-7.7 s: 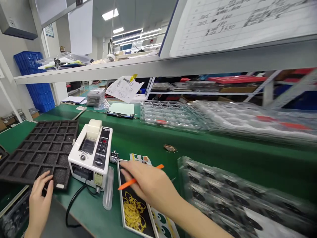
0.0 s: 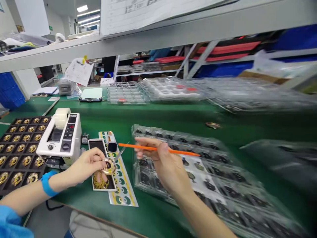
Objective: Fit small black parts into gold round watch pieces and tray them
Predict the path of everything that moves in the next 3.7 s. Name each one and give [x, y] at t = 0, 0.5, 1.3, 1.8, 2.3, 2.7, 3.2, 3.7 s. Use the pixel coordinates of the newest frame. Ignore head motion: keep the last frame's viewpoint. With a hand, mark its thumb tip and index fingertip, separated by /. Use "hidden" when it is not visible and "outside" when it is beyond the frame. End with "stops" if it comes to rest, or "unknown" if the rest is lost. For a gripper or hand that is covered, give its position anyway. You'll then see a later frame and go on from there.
orange plastic stick: [158, 149] [143, 171] [143, 178] [135, 186] [140, 178] [143, 172] [129, 175] [126, 169]
gold round watch piece: [108, 166] [106, 155] [112, 155] [111, 159] [111, 161] [110, 164] [112, 163] [113, 166]
left hand: [113, 165]/[103, 162] [107, 153]/[107, 147] [115, 156]/[115, 150] [113, 158]/[114, 154] [118, 167]/[115, 160] [116, 168]/[114, 165] [113, 173]/[118, 159] [114, 173]/[118, 159]
right hand: [157, 143]/[135, 144] [126, 164]/[121, 165] [128, 169]/[120, 163] [128, 175]/[116, 169] unknown

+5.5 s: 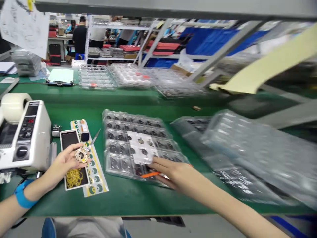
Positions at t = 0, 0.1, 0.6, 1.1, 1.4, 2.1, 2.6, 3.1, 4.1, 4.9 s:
orange plastic stick: [151, 175] [153, 169] [100, 145] [101, 149] [99, 150] [92, 150] [101, 179] [95, 165] [102, 163] [100, 156]
gold round watch piece: [82, 155] [80, 154] [81, 150] [84, 154] [84, 154] [81, 153] [79, 155] [79, 156] [78, 156] [77, 151]
left hand: [84, 161]/[84, 146] [82, 160]/[84, 145] [81, 158]/[84, 142] [83, 162]/[87, 145] [84, 162]/[87, 147] [85, 152]/[81, 150] [82, 154]/[78, 155] [87, 158]/[81, 153] [84, 156]/[78, 156] [78, 152]/[82, 152]
right hand: [154, 167]/[152, 171] [152, 169]/[149, 168] [87, 147]/[88, 153] [89, 150]/[88, 156] [88, 150]/[88, 155] [84, 152]/[84, 150] [85, 167]/[82, 169] [86, 155]/[82, 155] [89, 153]/[86, 153] [84, 148]/[88, 165]

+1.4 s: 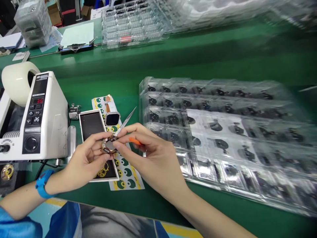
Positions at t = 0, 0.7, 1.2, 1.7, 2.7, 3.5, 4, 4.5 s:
orange plastic stick: [135, 141] [123, 140] [143, 193] [128, 164] [144, 167] [139, 153] [154, 164] [140, 163]
gold round watch piece: [110, 145] [104, 144] [101, 145] [102, 148] [99, 147] [98, 141] [108, 152] [102, 157]
left hand: [109, 156]/[114, 136] [112, 145]/[104, 140] [106, 146]/[101, 146] [115, 153]/[105, 143] [109, 149]/[100, 148] [100, 142]/[107, 142] [60, 186]/[72, 166] [17, 191]/[23, 201]
right hand: [116, 141]/[116, 149] [109, 142]/[110, 141] [113, 168]/[108, 169] [113, 148]/[106, 148] [118, 147]/[113, 148] [110, 141]/[115, 161] [112, 160]/[117, 159] [110, 167]/[110, 168]

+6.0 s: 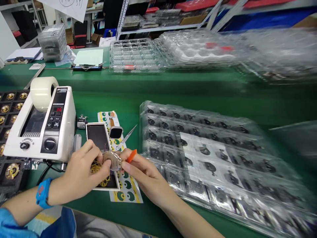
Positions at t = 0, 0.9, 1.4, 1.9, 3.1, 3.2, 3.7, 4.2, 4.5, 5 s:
orange plastic stick: [131, 157] [136, 109] [138, 88] [168, 149] [139, 188] [135, 190] [154, 186] [135, 188] [174, 179] [172, 187]
gold round watch piece: [112, 161] [174, 130] [225, 105] stops
gold round watch piece: hidden hidden hidden [47, 183] [105, 149] [104, 149] [109, 153] [105, 155] [104, 157] [103, 162]
left hand: [103, 157]/[100, 165] [30, 189]/[30, 173] outside [23, 178]/[36, 164] [104, 148]/[108, 135] [103, 148]/[107, 136] [113, 156]/[113, 141] [108, 155]/[112, 143] [115, 158]/[113, 149] [112, 166]/[114, 160]

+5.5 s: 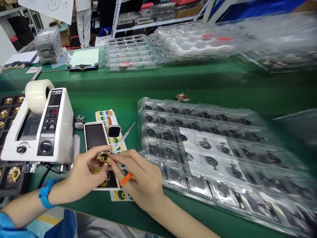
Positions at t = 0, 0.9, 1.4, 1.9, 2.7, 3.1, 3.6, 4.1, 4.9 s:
orange plastic stick: [126, 179] [119, 176] outside [234, 184] [137, 153] [136, 153] [121, 158] [121, 161] [132, 172]
gold round watch piece: [103, 159] [96, 145] [97, 147] [99, 151] [110, 155] [111, 156] [107, 153] [104, 157] [104, 158]
left hand: [106, 168]/[113, 149] [98, 152]/[99, 136] [99, 150]/[97, 137] [102, 157]/[102, 142] [106, 165]/[114, 145] [108, 165]/[117, 145] [110, 158]/[113, 149] [108, 159]/[114, 159] [111, 164]/[108, 154]
right hand: [112, 158]/[109, 159] [113, 174]/[110, 180] [288, 194]/[263, 193] unknown

